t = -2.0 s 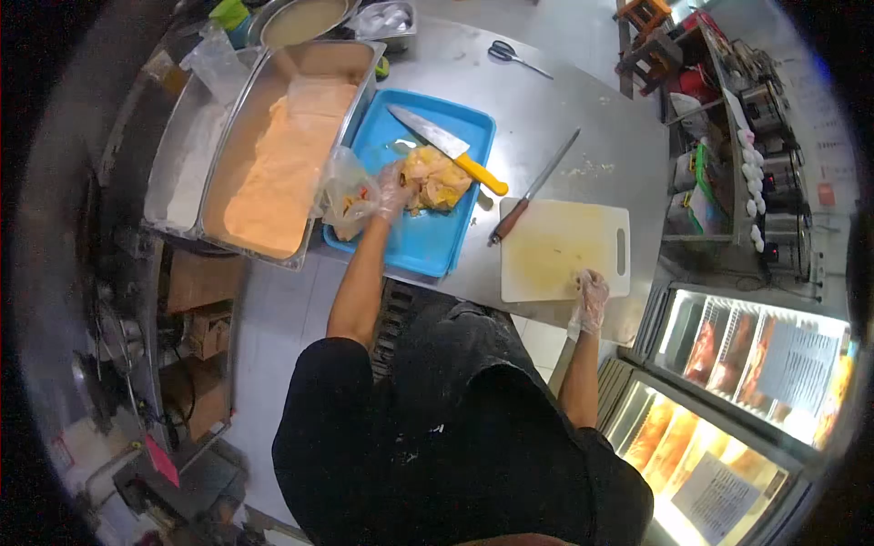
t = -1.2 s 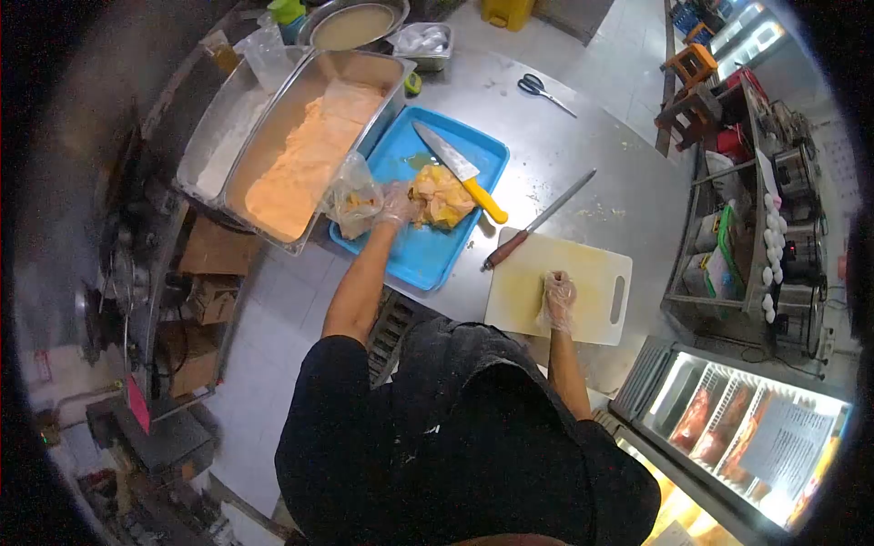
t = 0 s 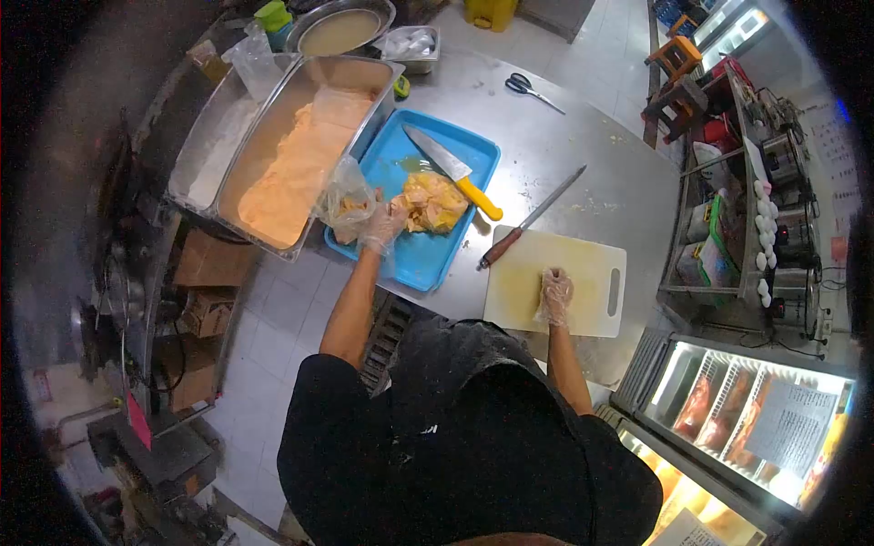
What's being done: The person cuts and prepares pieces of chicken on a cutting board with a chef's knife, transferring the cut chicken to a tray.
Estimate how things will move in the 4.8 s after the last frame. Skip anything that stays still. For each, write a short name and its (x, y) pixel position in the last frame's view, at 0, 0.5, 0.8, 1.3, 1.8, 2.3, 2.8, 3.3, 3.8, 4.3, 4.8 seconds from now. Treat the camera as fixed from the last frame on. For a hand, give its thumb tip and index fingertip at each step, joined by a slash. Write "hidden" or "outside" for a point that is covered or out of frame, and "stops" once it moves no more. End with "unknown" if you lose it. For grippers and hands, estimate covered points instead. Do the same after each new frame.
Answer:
yellow-handled chef's knife: (453, 173) (453, 173) (453, 173) (453, 173) (453, 173) (453, 173) (453, 173) (453, 173) (453, 173) (503, 182) (568, 278)
small portion of raw chicken: (402, 207) (400, 208) (398, 206) (393, 207) (386, 196) (426, 208) (575, 275) (555, 285) (528, 286) (521, 290) (553, 291)
left hand: (400, 208)/(383, 195) (404, 204)/(392, 200) (401, 204)/(399, 202) (391, 202)/(392, 200) (382, 185)/(381, 184) (423, 180)/(426, 173) (552, 279)/(556, 277) (532, 293)/(534, 288) (520, 287)/(523, 279) (519, 287)/(515, 275) (555, 299)/(554, 290)
right hand: (547, 271)/(550, 273) (545, 273)/(549, 274) (544, 265)/(546, 264) (410, 219)/(401, 190) (408, 213)/(408, 181) (469, 196)/(445, 188) (583, 289)/(585, 277) (607, 308)/(611, 310) (539, 235)/(545, 225) (510, 223)/(514, 202) (555, 319)/(562, 315)

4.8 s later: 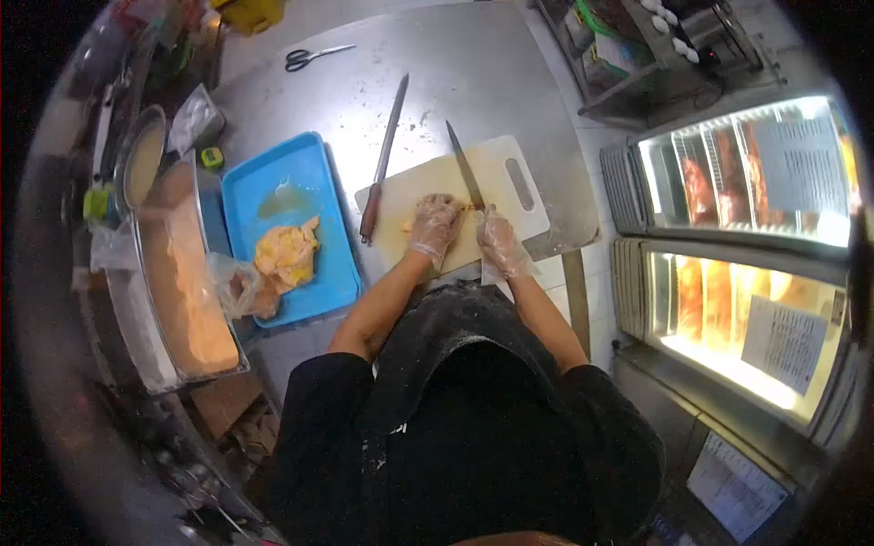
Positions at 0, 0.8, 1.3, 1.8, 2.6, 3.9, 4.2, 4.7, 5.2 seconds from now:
yellow-handled chef's knife: (470, 182) (483, 227) (467, 194) (470, 220) (462, 232) (454, 235) (457, 208) (464, 220) (486, 206)
small portion of raw chicken: (457, 210) (464, 208) (451, 218) (457, 215) (453, 216) (444, 220) (436, 221) (437, 228) (454, 206)
left hand: (464, 216)/(458, 208) (462, 211)/(457, 208) (442, 218)/(437, 210) (447, 212)/(443, 210) (438, 215)/(436, 207) (431, 218)/(425, 218) (433, 221)/(425, 217) (433, 225)/(423, 215) (443, 196)/(437, 196)
right hand: (486, 227)/(490, 218) (494, 263)/(496, 259) (475, 234)/(484, 227) (482, 260)/(489, 252) (476, 269)/(484, 261) (472, 274)/(475, 268) (473, 250)/(479, 233) (475, 260)/(483, 250) (489, 245)/(501, 239)

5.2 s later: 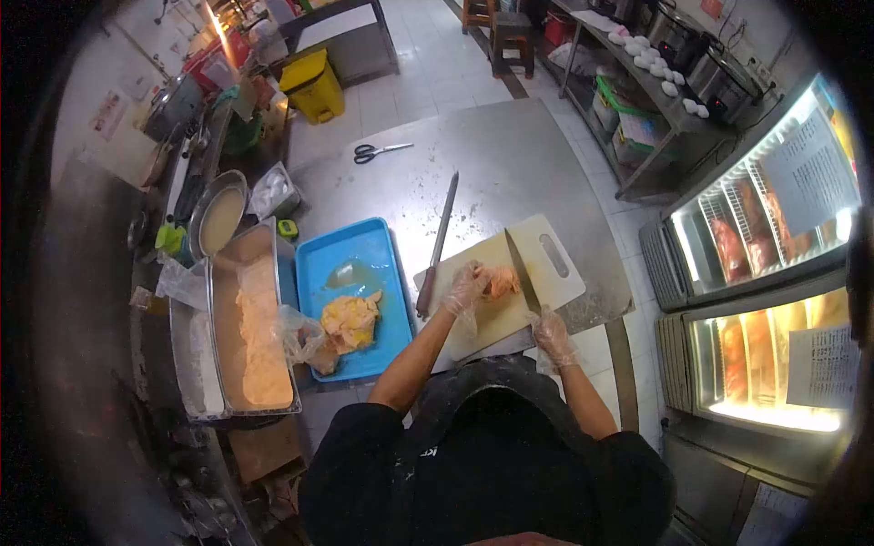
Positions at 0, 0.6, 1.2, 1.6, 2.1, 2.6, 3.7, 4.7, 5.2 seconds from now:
yellow-handled chef's knife: (527, 284) (516, 287) (521, 282) (512, 281) (500, 285) (511, 287) (512, 307) (529, 276) (521, 284)
small portion of raw chicken: (498, 283) (485, 297) (485, 298) (489, 294) (486, 294) (487, 290) (488, 290) (503, 287) (500, 286)
left hand: (489, 273)/(484, 274) (473, 294)/(465, 294) (477, 289)/(479, 296) (482, 290)/(479, 298) (474, 293)/(467, 294) (474, 284)/(465, 285) (481, 291)/(476, 286) (499, 296)/(495, 293) (498, 296)/(493, 291)
right hand: (531, 318)/(542, 313) (527, 316)/(536, 314) (529, 317)/(535, 309) (522, 317)/(529, 307) (511, 316)/(519, 309) (517, 320)/(528, 316) (524, 338)/(527, 335) (530, 309)/(540, 306) (522, 317)/(534, 316)

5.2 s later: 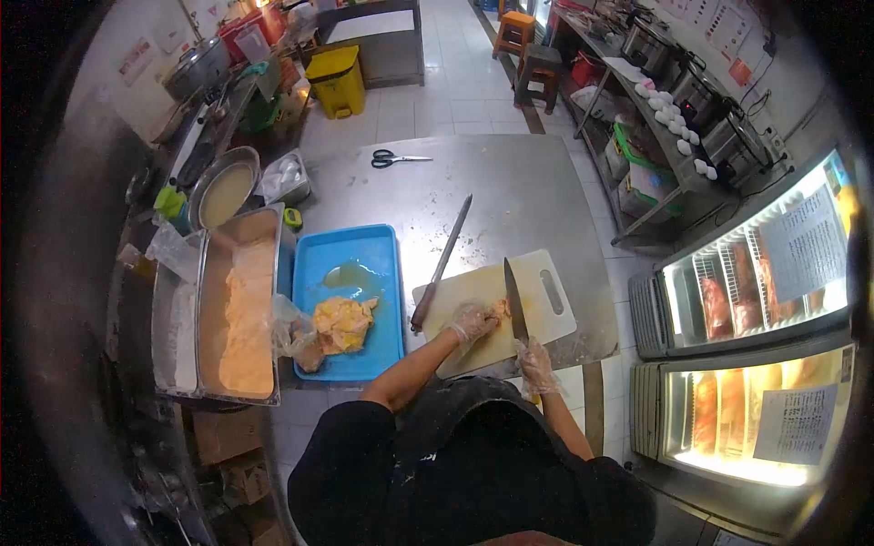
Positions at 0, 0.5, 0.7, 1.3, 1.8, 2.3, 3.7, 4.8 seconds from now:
yellow-handled chef's knife: (518, 314) (516, 315) (515, 315) (516, 316) (511, 314) (491, 311) (543, 309) (536, 313)
small portion of raw chicken: (497, 313) (497, 313) (497, 313) (497, 315) (485, 320) (481, 324) (503, 311) (485, 322)
left hand: (493, 322)/(489, 317) (487, 320)/(492, 320) (491, 318)/(492, 318) (494, 321)/(496, 319) (483, 317)/(478, 312) (476, 319)/(470, 316) (500, 317)/(491, 308) (488, 323)/(480, 312)
right hand: (515, 346)/(525, 346) (513, 347)/(523, 349) (512, 347)/(522, 348) (512, 350)/(523, 349) (513, 353)/(520, 349) (501, 347)/(509, 339) (536, 340)/(536, 341) (531, 345)/(532, 345)

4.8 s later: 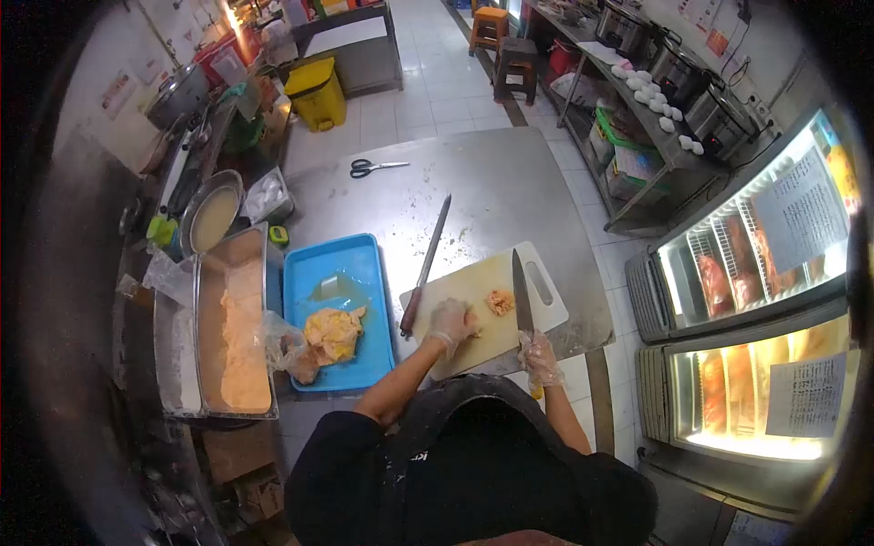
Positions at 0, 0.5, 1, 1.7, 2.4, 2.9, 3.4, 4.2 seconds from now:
yellow-handled chef's knife: (524, 307) (488, 322) (501, 309) (512, 307) (483, 315) (485, 314) (503, 313) (486, 314)
right hand: (521, 340)/(524, 340) (499, 350)/(510, 346) (509, 337)/(518, 337) (515, 339)/(522, 330) (495, 349)/(500, 339) (497, 344)/(502, 337) (505, 339)/(514, 339) (494, 344)/(504, 337)

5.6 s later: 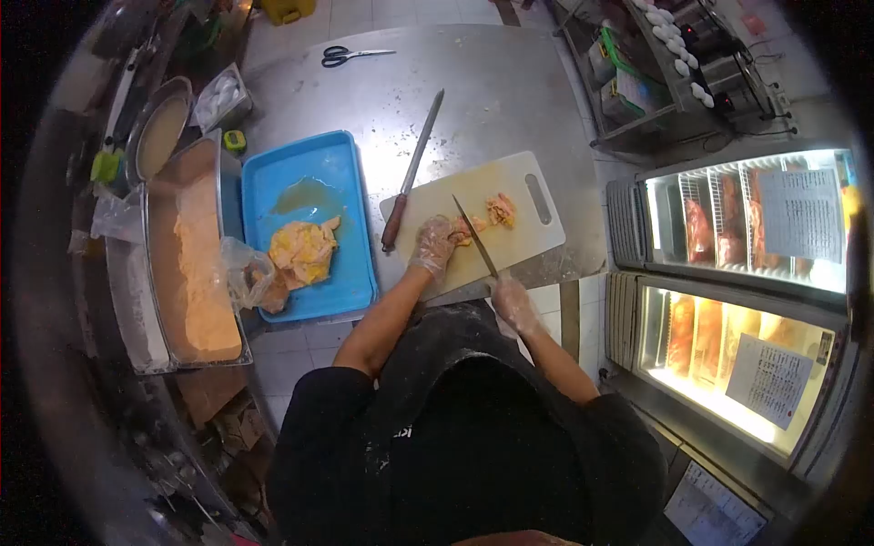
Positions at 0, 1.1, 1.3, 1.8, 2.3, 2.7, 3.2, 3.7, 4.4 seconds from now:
yellow-handled chef's knife: (482, 250) (473, 230) (474, 234) (491, 260) (458, 243) (466, 249) (530, 224) (501, 230) (545, 227)
small portion of raw chicken: (463, 231) (456, 231) (459, 230) (471, 222) (473, 221) (473, 221) (487, 212) (474, 224) (478, 211)
left hand: (463, 236)/(452, 231) (446, 239)/(433, 243) (461, 231)/(449, 232) (451, 236)/(441, 237) (449, 242)/(438, 244) (454, 248)/(441, 248) (479, 221)/(472, 216) (482, 239)/(462, 206) (484, 215)/(478, 212)
right hand: (493, 283)/(502, 276) (484, 266)/(493, 256) (487, 269)/(498, 258) (509, 294)/(513, 292) (475, 282)/(478, 277) (483, 280)/(490, 276) (535, 258)/(539, 249) (525, 260)/(526, 251) (552, 258)/(553, 249)

